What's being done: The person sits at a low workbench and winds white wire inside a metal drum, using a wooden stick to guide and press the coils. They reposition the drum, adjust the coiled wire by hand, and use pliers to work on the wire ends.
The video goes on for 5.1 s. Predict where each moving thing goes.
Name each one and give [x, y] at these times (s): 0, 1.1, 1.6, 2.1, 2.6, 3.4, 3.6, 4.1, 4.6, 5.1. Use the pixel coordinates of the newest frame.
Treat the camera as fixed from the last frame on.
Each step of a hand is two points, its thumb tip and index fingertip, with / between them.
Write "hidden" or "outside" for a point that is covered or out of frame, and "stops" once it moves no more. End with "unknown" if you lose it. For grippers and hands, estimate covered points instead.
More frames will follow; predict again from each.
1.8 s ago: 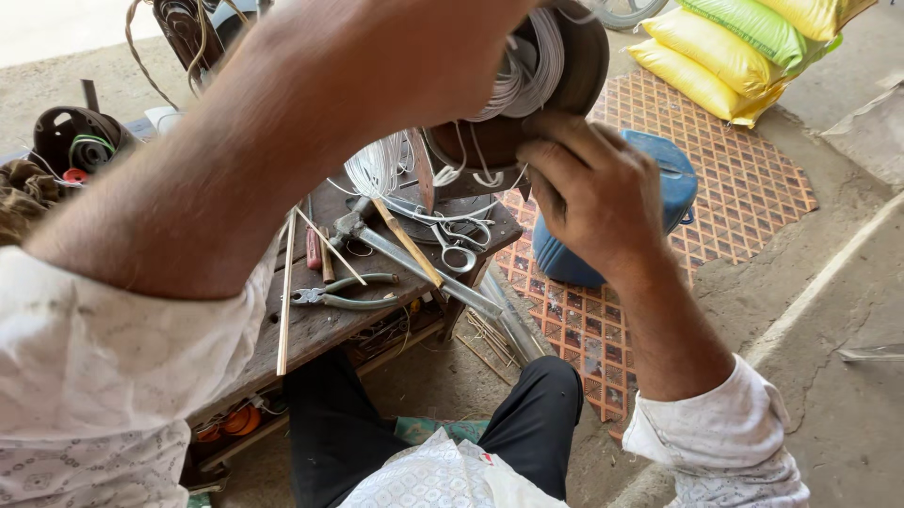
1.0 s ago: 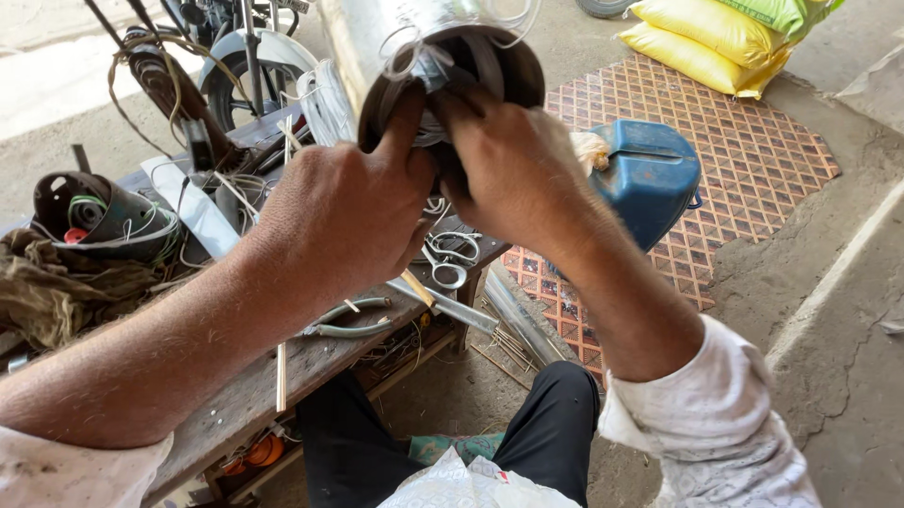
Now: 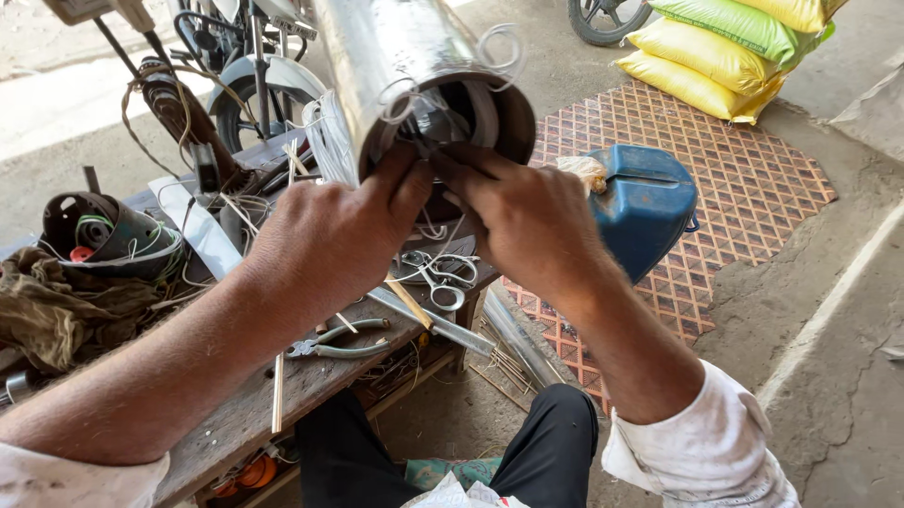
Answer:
wooden stick: [400, 292] [400, 292] [400, 292] [325, 270] [350, 286] [580, 407] [595, 276] [619, 249] [660, 351] [591, 333]
metal drum with white wire windings: [424, 78] [446, 196] [446, 196] [446, 196] [446, 196] [446, 196] [413, 107] [420, 93] [435, 103] [407, 118]
left hand: [385, 210]/[409, 164] [327, 350]/[329, 334] [387, 442]/[395, 423] [382, 383]/[376, 361] [388, 346]/[369, 289] [445, 337]/[419, 276] [401, 207]/[326, 116] [421, 199]/[331, 91] [424, 198]/[342, 108] [345, 207]/[294, 106]
right hand: [458, 204]/[437, 168] [404, 376]/[367, 361] [414, 396]/[366, 415] [412, 341]/[406, 316] [426, 354]/[426, 339] outside/[751, 477] [741, 448]/[714, 369] [497, 190]/[473, 127] [592, 282]/[564, 219] [560, 291]/[532, 233]

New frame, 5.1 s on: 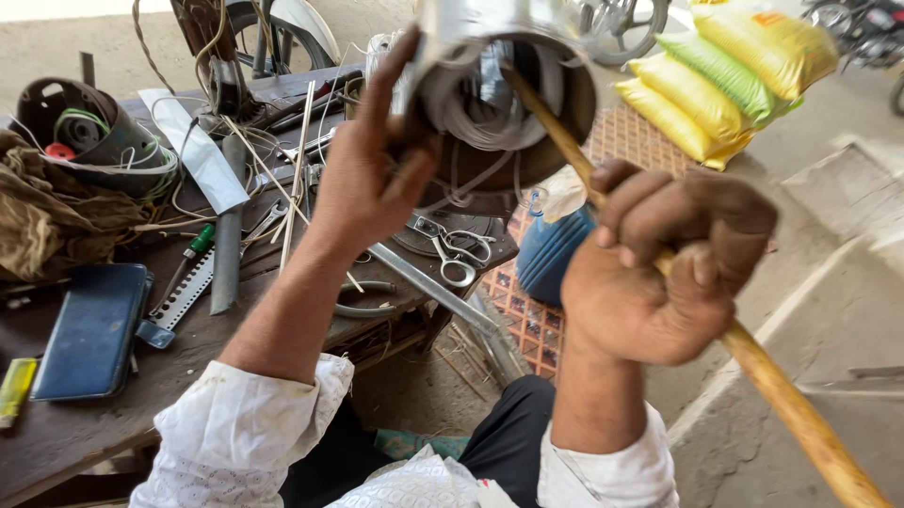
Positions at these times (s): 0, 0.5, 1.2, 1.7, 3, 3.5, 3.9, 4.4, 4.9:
wooden stick: [706, 303] [660, 275] [616, 278] [636, 303] [590, 293] [639, 272] [670, 260] [687, 200] [689, 289]
metal drum with white wire windings: [501, 78] [461, 70] [476, 66] [459, 61] [449, 68] [446, 59] [445, 63] [446, 74] [441, 60]
left hand: [416, 154]/[402, 34] [389, 117]/[369, 58] [445, 101]/[391, 10] [429, 83]/[407, 54] [423, 84]/[406, 61] [412, 82]/[395, 55] [416, 87]/[395, 51] [414, 108]/[395, 56] [417, 86]/[386, 37]
right hand: [701, 257]/[679, 200] [665, 190]/[568, 165] [634, 228]/[539, 201] [652, 290]/[549, 270] [613, 276]/[528, 257] [659, 268]/[564, 241] [688, 277]/[583, 249] [700, 229]/[606, 239] [675, 233]/[586, 233]

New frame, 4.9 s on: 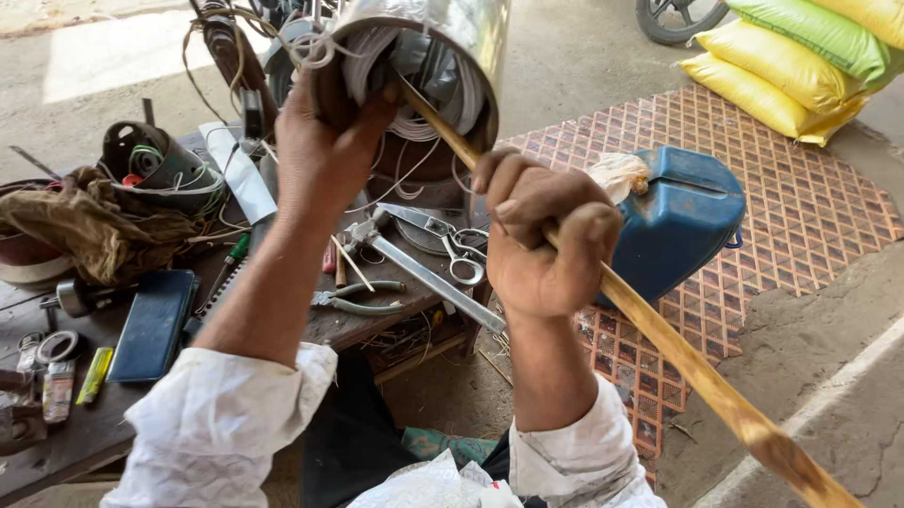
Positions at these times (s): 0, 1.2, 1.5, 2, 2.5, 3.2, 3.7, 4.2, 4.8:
wooden stick: [610, 285] [532, 295] [531, 298] [592, 248] [622, 193] [613, 195] [604, 241] [586, 304] [619, 286]
metal drum with white wire windings: [417, 68] [434, 50] [431, 59] [428, 61] [431, 65] [450, 49] [449, 38] [434, 28] [435, 34]
left hand: [390, 95]/[360, 54] [403, 96]/[351, 28] [399, 112]/[356, 48] [392, 115]/[354, 47] [387, 126]/[360, 67] [469, 134]/[383, 50] [484, 181]/[475, 147] [471, 185]/[502, 107] [536, 243]/[547, 158]
right hand: [611, 224]/[524, 229] [551, 205]/[481, 226] [591, 280]/[503, 248] [661, 233]/[555, 218] [663, 181]/[592, 192] [613, 184]/[571, 147] [557, 183]/[557, 186] [581, 297]/[573, 261] [649, 330]/[609, 238]

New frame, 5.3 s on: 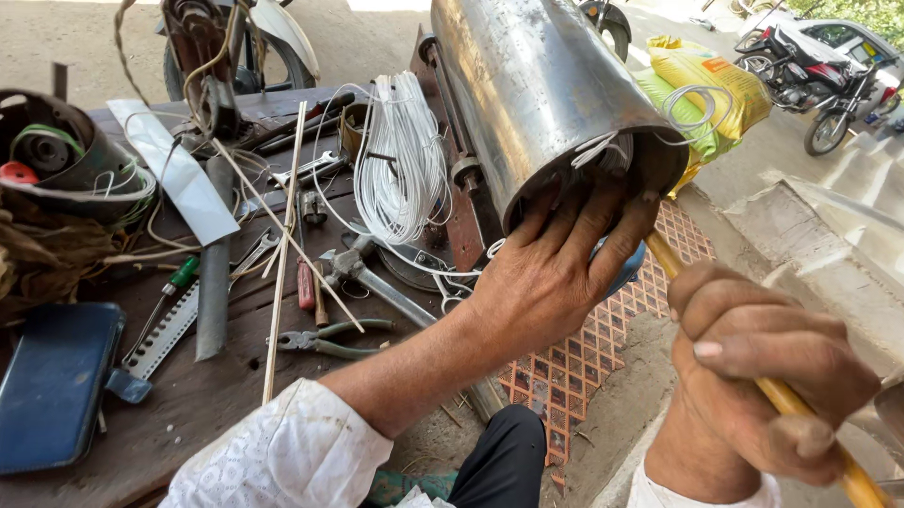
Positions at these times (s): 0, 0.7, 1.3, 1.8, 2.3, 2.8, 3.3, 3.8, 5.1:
wooden stick: [756, 374] [676, 244] [792, 452] [805, 383] [888, 440] [850, 467] [737, 357] [744, 390] [752, 447]
metal drum with white wire windings: [554, 106] [554, 114] [550, 79] [552, 87] stops
left hand: [617, 268]/[643, 197] [601, 266]/[623, 195] [586, 271]/[619, 192] [582, 264]/[603, 191] [583, 264]/[591, 182] [599, 311]/[610, 234] [530, 306]/[555, 270] [518, 291]/[532, 254] [521, 295]/[540, 218]
right hand: [818, 447]/[728, 355] [760, 431]/[734, 387] [776, 437]/[736, 342] [834, 447]/[727, 331] [769, 375]/[693, 319] [776, 325]/[708, 269] [658, 160]/[622, 170] [659, 200]/[607, 200] [705, 319]/[629, 304]

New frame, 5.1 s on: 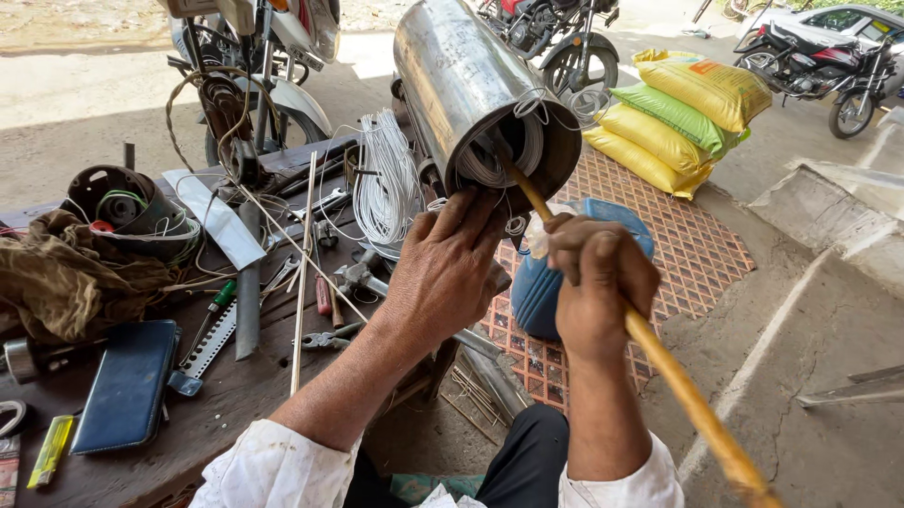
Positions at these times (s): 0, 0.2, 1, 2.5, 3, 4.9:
wooden stick: [633, 322] [658, 322] [329, 338] [362, 211] stops
pliers with dark green handles: [328, 339] [328, 339] [328, 339] [357, 352] [434, 394] hidden
metal drum with white wire windings: [483, 102] [481, 101] [499, 150] [499, 150] [499, 150] hidden
left hand: [494, 272]/[496, 204] [502, 276]/[501, 210] [444, 472]/[440, 459] [350, 328]/[334, 287] [316, 325]/[297, 303] unknown
right hand: [604, 244]/[560, 251] [646, 244]/[598, 256] [390, 424]/[385, 387] [372, 385]/[382, 368] [442, 432]/[448, 428] [600, 183]/[602, 184]

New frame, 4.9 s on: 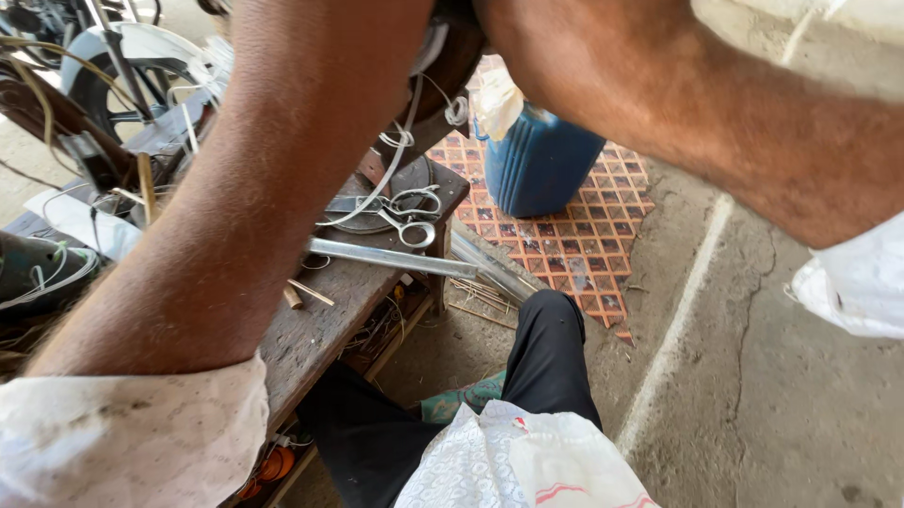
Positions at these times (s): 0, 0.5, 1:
pliers with dark green handles: hidden [477, 16] [492, 37]
right hand: [510, 15]/[514, 16] [535, 48]/[540, 23] [570, 47]/[560, 36]

